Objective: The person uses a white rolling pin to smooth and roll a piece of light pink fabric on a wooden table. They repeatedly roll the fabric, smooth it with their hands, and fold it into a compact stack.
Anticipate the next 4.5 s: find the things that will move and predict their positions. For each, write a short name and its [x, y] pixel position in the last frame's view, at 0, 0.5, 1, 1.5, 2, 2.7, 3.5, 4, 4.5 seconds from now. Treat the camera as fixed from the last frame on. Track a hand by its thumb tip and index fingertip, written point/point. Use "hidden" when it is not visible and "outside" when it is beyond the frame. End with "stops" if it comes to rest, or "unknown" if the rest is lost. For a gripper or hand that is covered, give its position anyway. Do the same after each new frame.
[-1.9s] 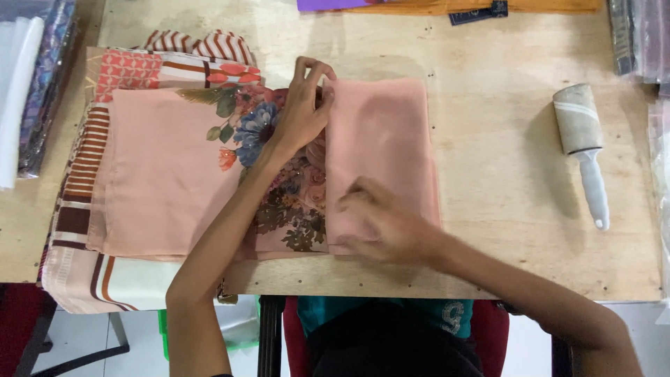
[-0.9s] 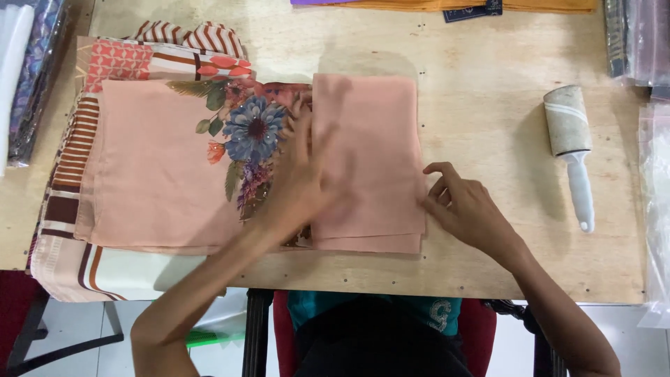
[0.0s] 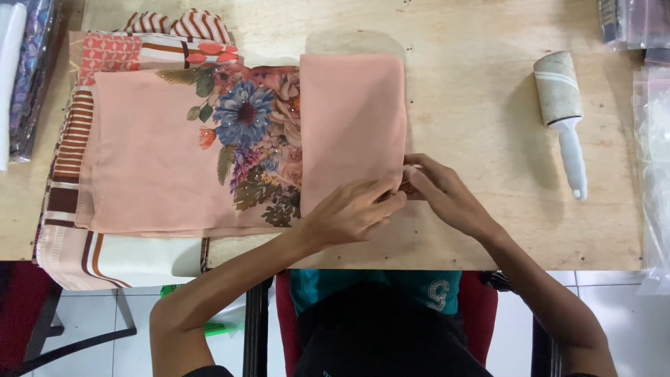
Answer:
light pink floral fabric: [243, 149] [243, 151] [248, 151] [247, 153] [311, 158] [374, 168] [358, 171] [365, 162] [368, 165]
white lint roller: [563, 115] [563, 115] [563, 115] [563, 115] [563, 115] [563, 115] [583, 158] [600, 182] [555, 59]
left hand: [390, 207]/[398, 204] [393, 219]/[405, 198] [421, 205]/[425, 208] [405, 205]/[421, 211] [492, 216]/[501, 229] [558, 255]/[577, 238] [524, 86]/[518, 86] [477, 227]/[496, 188] [454, 248]/[467, 247]
right hand: [406, 169]/[389, 163] [390, 204]/[375, 198] [439, 155]/[423, 156] [378, 85]/[394, 78] [457, 72]/[454, 76] [531, 89]/[547, 67] [552, 194]/[582, 195] [548, 212]/[579, 214] [515, 118]/[543, 95]

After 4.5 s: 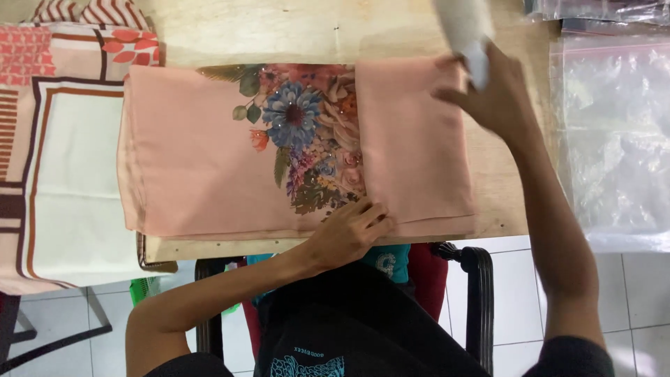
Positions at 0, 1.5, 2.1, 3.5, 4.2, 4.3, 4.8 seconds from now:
white lint roller: [469, 34] [404, 116] [420, 57] [466, 232] [459, 254] [457, 268] [437, 123]
left hand: [382, 225]/[393, 223] [423, 247]/[434, 205] [424, 258]/[437, 207] [458, 131]/[490, 103] [457, 133]/[488, 104] [458, 130]/[490, 100] [426, 267]/[465, 229]
right hand: [434, 95]/[458, 71] [440, 132]/[432, 114] [447, 74]/[452, 66] [496, 247]/[498, 241] [487, 269]/[491, 267] [491, 278]/[492, 268] [475, 142]/[478, 128]

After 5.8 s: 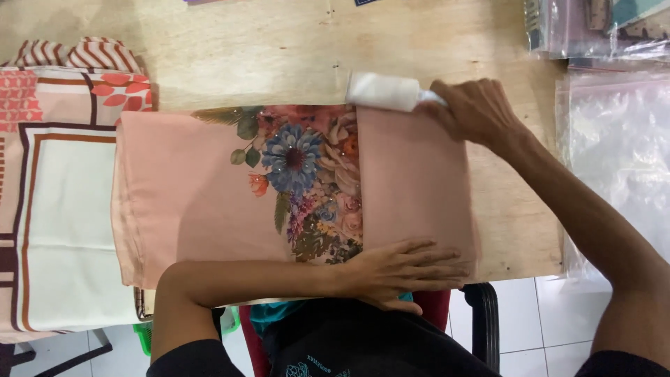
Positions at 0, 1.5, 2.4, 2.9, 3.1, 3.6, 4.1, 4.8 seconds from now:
white lint roller: [398, 93] [484, 192] [486, 212] [516, 180] [476, 206] [410, 244] [403, 227] [491, 184]
left hand: [421, 319]/[461, 285] [445, 119]/[458, 116] [370, 222]/[400, 220] [461, 118]/[478, 111] [458, 123]/[479, 103] [445, 172]/[478, 135] [446, 173]/[478, 136] [447, 306]/[482, 272]
right hand: [424, 105]/[443, 105] [477, 224]/[504, 230] [498, 234]/[517, 245] [505, 211]/[508, 215] [488, 234]/[504, 232] [441, 260]/[446, 246] [433, 247]/[433, 230] [525, 207]/[530, 213]

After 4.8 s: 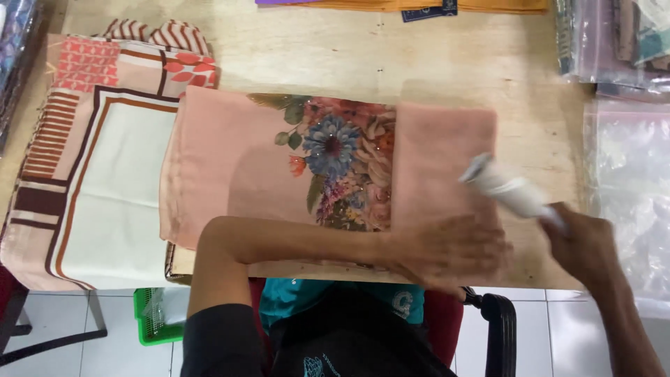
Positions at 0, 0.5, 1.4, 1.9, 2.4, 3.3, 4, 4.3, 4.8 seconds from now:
white lint roller: [515, 195] [501, 120] [424, 147] [464, 104] [448, 145] [436, 89] [507, 164] [483, 260] [493, 225]
left hand: [467, 300]/[504, 267] [452, 315]/[501, 276] [460, 292]/[503, 276] [461, 292]/[506, 281] [482, 296]/[518, 264] [472, 310]/[524, 286] [527, 116]/[529, 140] [495, 170]/[522, 155] [497, 172]/[530, 153]
right hand: [548, 219]/[553, 226] [527, 138]/[546, 141] [457, 156]/[462, 143] [489, 123]/[499, 122] [474, 154]/[485, 145] [462, 104]/[477, 105] [534, 182]/[540, 175] [516, 279]/[515, 260] [521, 249]/[524, 237]

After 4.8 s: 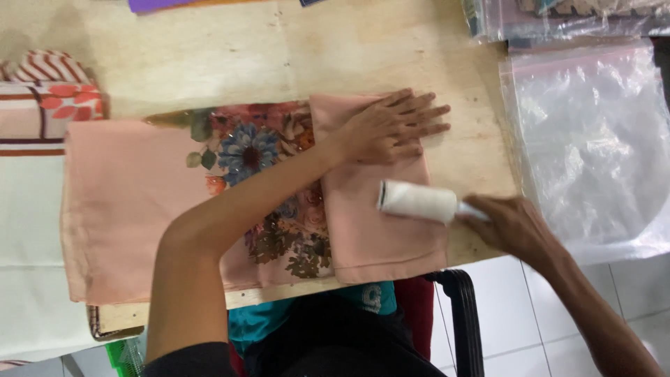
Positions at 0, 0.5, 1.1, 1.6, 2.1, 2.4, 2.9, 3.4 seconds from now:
white lint roller: [433, 204] [460, 256] [416, 299] [428, 268] [362, 208] [373, 316] [483, 192] [423, 281]
left hand: [423, 151]/[450, 126] [422, 152]/[449, 127] [422, 152]/[449, 125] [422, 152]/[449, 125] [422, 151]/[446, 128] [422, 150]/[448, 124] [416, 152]/[430, 134] [422, 174]/[448, 150]
right hand: [462, 223]/[463, 210] [491, 269]/[485, 248] [446, 303]/[451, 289] [454, 286]/[454, 275] [394, 224]/[399, 211] [400, 315]/[413, 302] [505, 211]/[513, 220] [449, 297]/[460, 289]

